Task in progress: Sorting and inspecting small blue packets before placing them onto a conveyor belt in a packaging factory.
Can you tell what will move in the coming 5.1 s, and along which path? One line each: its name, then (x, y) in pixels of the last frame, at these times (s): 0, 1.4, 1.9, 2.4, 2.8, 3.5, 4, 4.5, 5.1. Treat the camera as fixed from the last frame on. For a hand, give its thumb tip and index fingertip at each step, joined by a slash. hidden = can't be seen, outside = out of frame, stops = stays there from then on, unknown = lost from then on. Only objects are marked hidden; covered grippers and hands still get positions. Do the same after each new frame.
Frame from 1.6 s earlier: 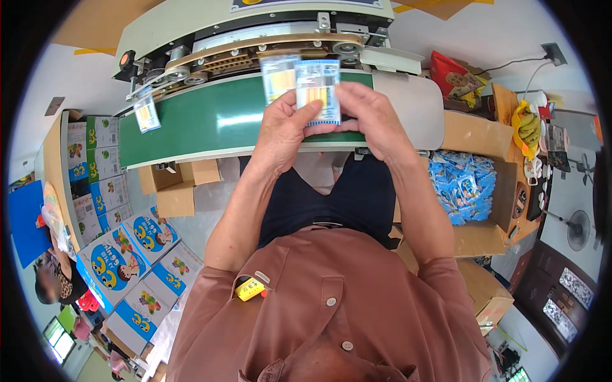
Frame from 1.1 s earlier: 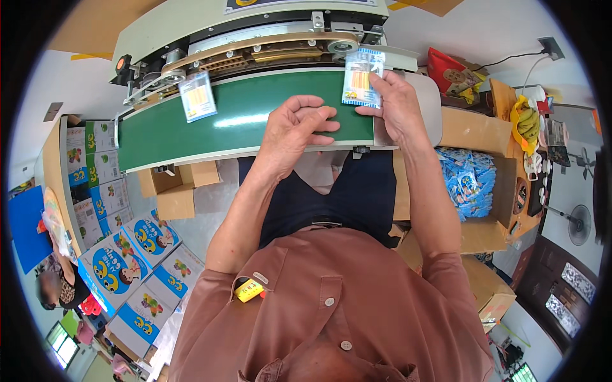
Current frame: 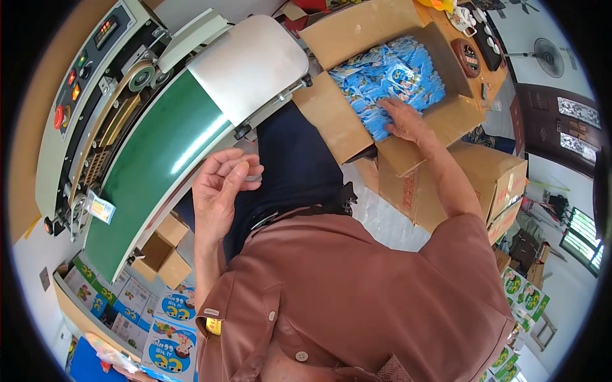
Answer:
stack of blue packets: hidden (390, 122) (344, 90) (251, 46) (260, 60) (242, 71) (202, 129) (186, 141) (183, 157)
right hand: (390, 126)/(381, 104) (416, 123)/(395, 108) (386, 85)/(349, 68) (268, 63)/(259, 9) (260, 89)/(254, 38) (252, 105)/(243, 33) (236, 103)/(219, 102) (222, 102)/(216, 99) (213, 119)/(204, 108)

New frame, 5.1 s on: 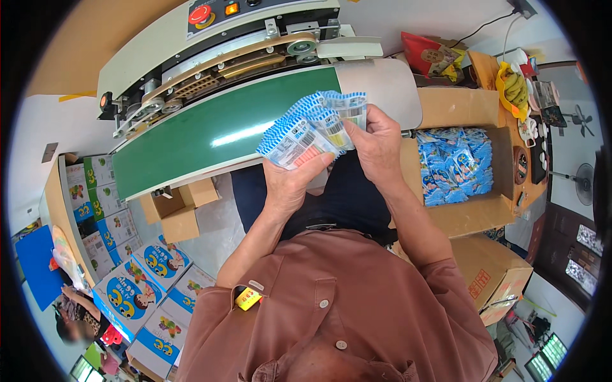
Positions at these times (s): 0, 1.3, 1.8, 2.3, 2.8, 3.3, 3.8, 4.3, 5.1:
stack of blue packets: (301, 134) (256, 113) (278, 119) (268, 115) (255, 109) (268, 105) (266, 105) (257, 105) hidden
blue-edged packet with yellow contents: (349, 113) (243, 80) (243, 80) (243, 80) (243, 80) hidden hidden hidden hidden
blue-edged packet with pink contents: hidden hidden hidden (331, 86) (314, 71) (224, 95) (224, 95) (224, 95) hidden
blue-edged packet with yellow contents: hidden hidden hidden hidden hidden (301, 97) (337, 79) (309, 77) (182, 117)
left hand: (328, 157)/(316, 129) (279, 129)/(267, 104) (300, 143)/(291, 116) (291, 136)/(281, 109) (275, 126)/(264, 101) (289, 123)/(279, 98) (290, 120)/(279, 97) (278, 119)/(269, 99) unknown
right hand: (344, 121)/(338, 108) (314, 83)/(305, 81) (310, 113)/(301, 106) (331, 91)/(320, 86) (316, 69)/(309, 73) (315, 95)/(313, 94) (338, 86)/(330, 83) (306, 71)/(303, 74) (349, 76)/(338, 77)

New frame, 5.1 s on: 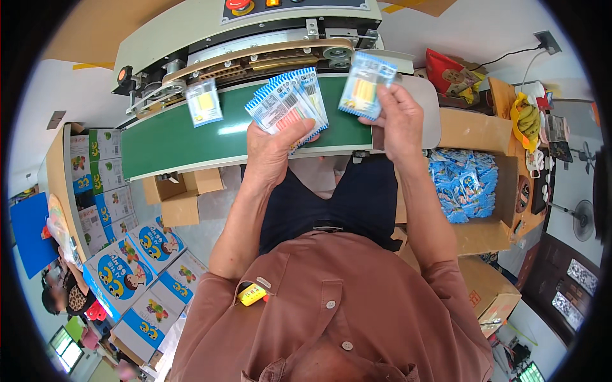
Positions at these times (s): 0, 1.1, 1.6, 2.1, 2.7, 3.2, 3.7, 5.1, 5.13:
stack of blue packets: hidden (291, 105) (295, 105) (297, 103) (294, 100) (289, 100) (290, 98) (304, 95) (305, 95)
blue-edged packet with yellow contents: (367, 85) (225, 95) (225, 95) (225, 95) hidden hidden hidden hidden hidden
blue-edged packet with yellow-green contents: hidden (374, 82) (310, 65) (310, 65) (310, 65) (310, 65) hidden hidden hidden
blue-edged packet with pink contents: hidden hidden (313, 104) (374, 82) (287, 85) (219, 98) (219, 98) hidden hidden
blue-edged packet with pink contents: hidden hidden hidden hidden (312, 100) (340, 94) (366, 80) (151, 121) (151, 121)
blue-edged packet with green contents: hidden hidden hidden hidden hidden hidden (313, 91) (269, 85) (269, 85)
right hand: (378, 88)/(367, 87) (386, 80)/(373, 81) (345, 73)/(338, 77) (378, 86)/(369, 86) (346, 82)/(341, 82) (356, 94)/(343, 93) (378, 77)/(367, 78) (351, 92)/(341, 88) (351, 93)/(341, 89)

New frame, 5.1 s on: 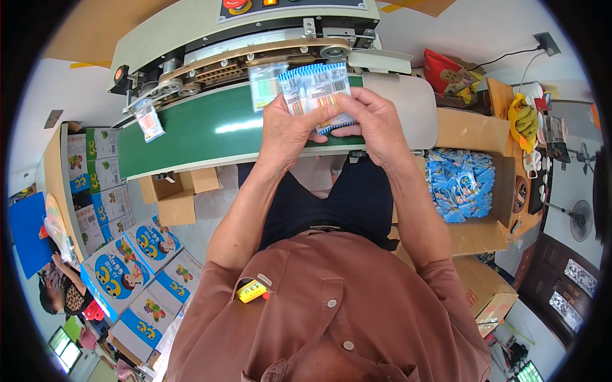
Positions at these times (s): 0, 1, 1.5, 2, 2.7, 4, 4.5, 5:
blue-edged packet with multicolored contents: (330, 94) (264, 85) (264, 85) (264, 85) hidden hidden hidden hidden
blue-edged packet with multicolored contents: hidden (333, 96) (342, 81) (248, 90) (248, 90) hidden hidden hidden
blue-edged packet with orange contents: hidden hidden (310, 98) (370, 91) (269, 87) (269, 87) hidden hidden
blue-edged packet with yellow contents: hidden hidden hidden (307, 97) (343, 94) (230, 102) (230, 102) hidden
left hand: (331, 105)/(323, 94) (313, 100)/(312, 94) (310, 103)/(309, 97) (318, 102)/(320, 96) (340, 110)/(326, 89) (367, 190)/(370, 178) unknown
right hand: (351, 94)/(341, 90) (342, 93)/(334, 90) (346, 75)/(337, 76) (367, 91)/(358, 88) (348, 98)/(338, 95) (453, 187)/(461, 177) (425, 164)/(425, 150) (434, 165)/(435, 156)

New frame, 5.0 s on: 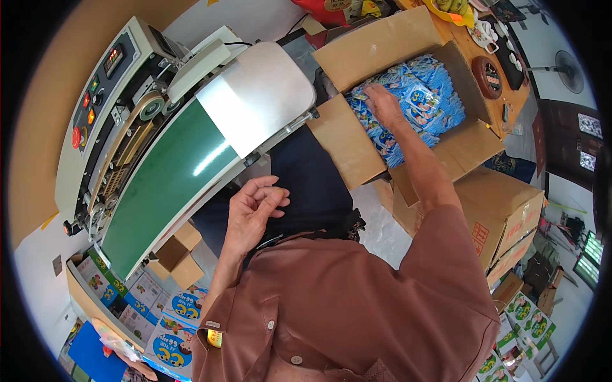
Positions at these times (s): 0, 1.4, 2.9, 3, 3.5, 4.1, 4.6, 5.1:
stack of blue packets: (368, 100) (229, 89) (154, 186) (157, 182) (164, 169) (154, 175) (153, 166) (158, 172)
blue-edged packet with orange contents: hidden hidden (162, 178) (165, 175) (175, 159) (189, 109) (135, 170) (135, 170)
blue packet with cartoon logo: hidden hidden hidden hidden hidden (164, 165) (171, 150) (185, 112)
left hand: (276, 193)/(276, 179) (252, 107)/(246, 84) (163, 183)/(160, 169) (169, 180)/(164, 165) (175, 167)/(173, 151) (165, 172)/(163, 155) (175, 158)/(170, 141) (162, 168)/(167, 148)
right hand: (369, 100)/(365, 91) (244, 94)/(238, 58) (170, 128)/(176, 127) (171, 144)/(177, 140) (187, 138)/(188, 142) (196, 99)/(198, 101) (173, 138)/(175, 137) (193, 98)/(197, 100)

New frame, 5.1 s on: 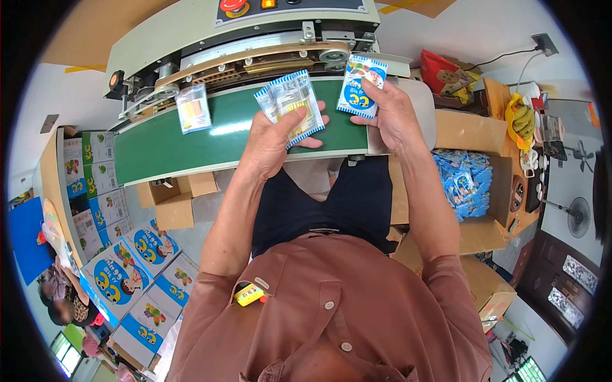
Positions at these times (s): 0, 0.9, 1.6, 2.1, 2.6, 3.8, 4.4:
blue packet with cartoon logo: (362, 86) (214, 102) (214, 102) hidden hidden hidden hidden
blue-edged packet with yellow contents: (297, 104) (368, 87) (186, 115) (186, 115) (186, 115) hidden hidden
blue-edged packet with yellow contents: hidden (298, 103) (358, 91) (330, 85) (252, 95) hidden hidden
left hand: (307, 108)/(312, 94) (316, 106)/(322, 103) (352, 128)/(353, 129) (337, 143)/(342, 145) (351, 192)/(354, 189) (366, 193)/(366, 190) (405, 201)/(404, 189)
right hand: (365, 80)/(356, 82) (365, 83)/(358, 82) (361, 96)/(352, 94) (331, 81)/(325, 82) (437, 167)/(446, 156) (444, 159)/(440, 152) (468, 173)/(465, 164)

